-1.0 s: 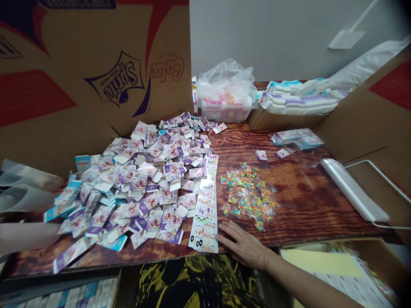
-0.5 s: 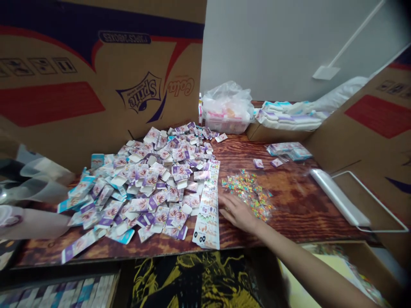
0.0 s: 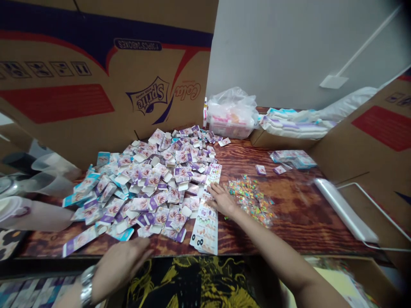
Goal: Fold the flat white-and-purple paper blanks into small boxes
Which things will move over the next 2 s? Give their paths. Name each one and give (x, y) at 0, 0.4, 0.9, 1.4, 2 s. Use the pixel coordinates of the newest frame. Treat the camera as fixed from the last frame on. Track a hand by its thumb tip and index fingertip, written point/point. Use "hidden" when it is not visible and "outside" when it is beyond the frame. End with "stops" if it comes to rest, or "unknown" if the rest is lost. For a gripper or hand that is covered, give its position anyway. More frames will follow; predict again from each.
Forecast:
white sticker sheet with colorful prints: (207, 205) (208, 212) (207, 211) (203, 226) (201, 215)
left hand: (158, 249)/(152, 256) (215, 235)/(214, 246) (211, 230)/(215, 244) (199, 201)/(206, 200) (210, 221)/(211, 218)
right hand: (208, 200)/(207, 188) (210, 195)/(208, 190) (211, 195)/(208, 191) (214, 253)/(203, 250) (213, 218)/(204, 211)

